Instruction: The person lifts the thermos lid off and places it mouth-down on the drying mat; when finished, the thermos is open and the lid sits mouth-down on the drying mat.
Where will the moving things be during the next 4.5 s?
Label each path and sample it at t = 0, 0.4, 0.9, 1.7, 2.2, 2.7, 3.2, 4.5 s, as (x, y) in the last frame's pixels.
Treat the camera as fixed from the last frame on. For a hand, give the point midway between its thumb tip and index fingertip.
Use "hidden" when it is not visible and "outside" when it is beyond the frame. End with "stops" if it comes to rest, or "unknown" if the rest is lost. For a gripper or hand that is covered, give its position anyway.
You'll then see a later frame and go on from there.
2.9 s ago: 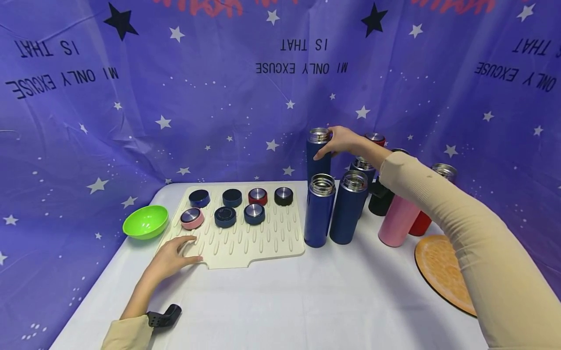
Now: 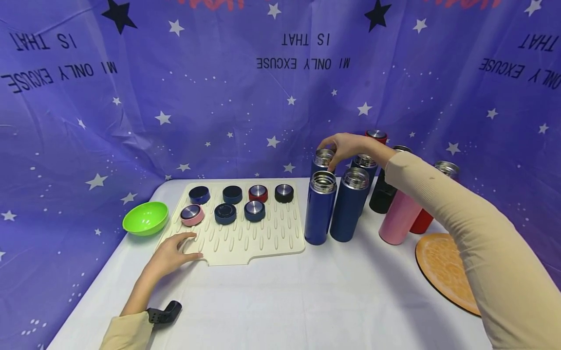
right hand: (321, 161) (320, 162) (329, 147) (368, 132) (371, 135) (376, 140) stops

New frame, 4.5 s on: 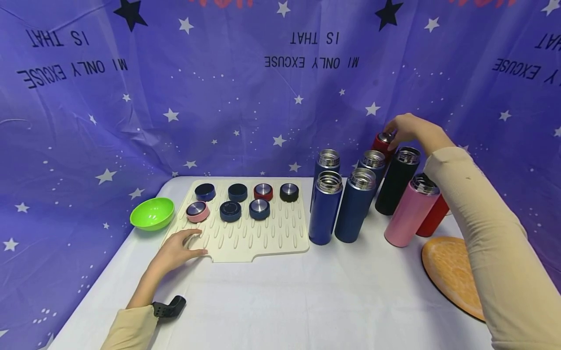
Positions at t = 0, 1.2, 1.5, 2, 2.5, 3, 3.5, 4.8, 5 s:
red thermos body: (382, 150) (380, 150) (382, 150) (383, 144) (385, 124) (402, 86) hidden (375, 212) (368, 224)
red thermos lid with steel top: (386, 138) (384, 141) (384, 140) (392, 122) (404, 92) (433, 41) hidden (405, 167) (393, 180)
right hand: (387, 140) (384, 143) (384, 143) (392, 122) (404, 88) (431, 37) unknown

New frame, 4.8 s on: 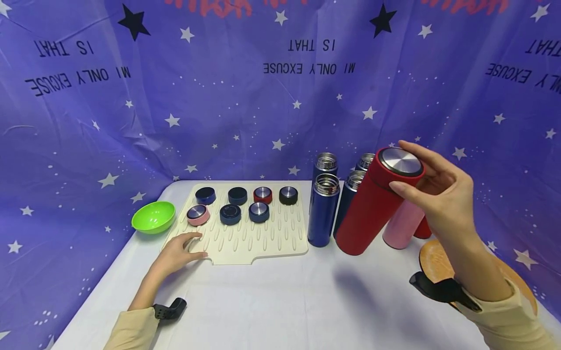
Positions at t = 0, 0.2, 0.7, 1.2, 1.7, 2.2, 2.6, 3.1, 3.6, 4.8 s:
red thermos body: (368, 213) (362, 225) (337, 243) (324, 254) (322, 253) (322, 252) (322, 253) (321, 254) (309, 251) (287, 257)
red thermos lid with steel top: (397, 169) (386, 182) (352, 205) (335, 217) (328, 215) (328, 215) (327, 214) (326, 215) (298, 210) (249, 239)
right hand: (399, 166) (387, 180) (353, 203) (335, 216) (332, 218) (335, 230) (332, 240) (325, 244) (309, 240) (278, 256)

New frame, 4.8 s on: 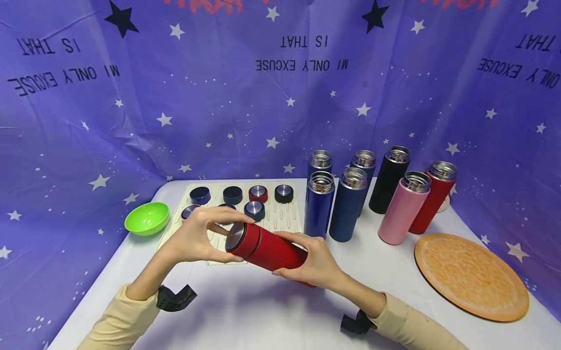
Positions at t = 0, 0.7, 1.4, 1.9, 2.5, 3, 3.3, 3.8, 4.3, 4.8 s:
red thermos body: (282, 256) (292, 242) (299, 242) (301, 236) (303, 234) stops
red thermos lid with steel top: (243, 239) (252, 227) (259, 229) (261, 223) (264, 225) (262, 222) (266, 224) (265, 224) (265, 227) (265, 222)
left hand: (244, 243) (257, 230) (258, 232) (262, 220) (264, 228) (264, 220) (266, 227) (265, 224) (267, 228) (267, 223)
right hand: (273, 255) (285, 243) (291, 243) (295, 237) unknown

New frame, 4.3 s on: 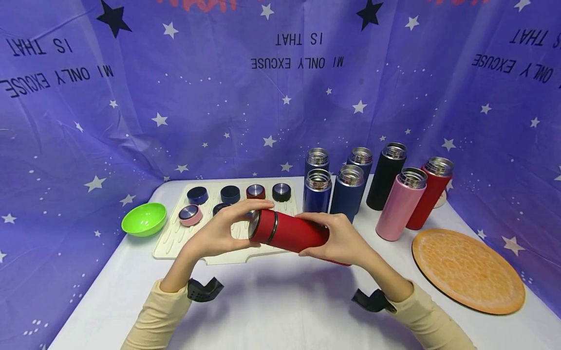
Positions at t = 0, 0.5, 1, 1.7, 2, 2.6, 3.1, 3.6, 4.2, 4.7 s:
red thermos body: (305, 237) (304, 234) (305, 233) (304, 227) (307, 225) (328, 238) (349, 232) (370, 224) (379, 219) (372, 217)
red thermos lid with steel top: (262, 226) (262, 220) (263, 222) (255, 213) (251, 209) (259, 210) (274, 210) (281, 209) (286, 211) (286, 212)
left hand: (264, 227) (264, 222) (263, 226) (255, 213) (251, 209) (264, 212) (277, 210) (284, 209) stops
right hand: (296, 237) (296, 235) (297, 233) (300, 230) (302, 228) (328, 230) (354, 225) (378, 220) (385, 214) (378, 211)

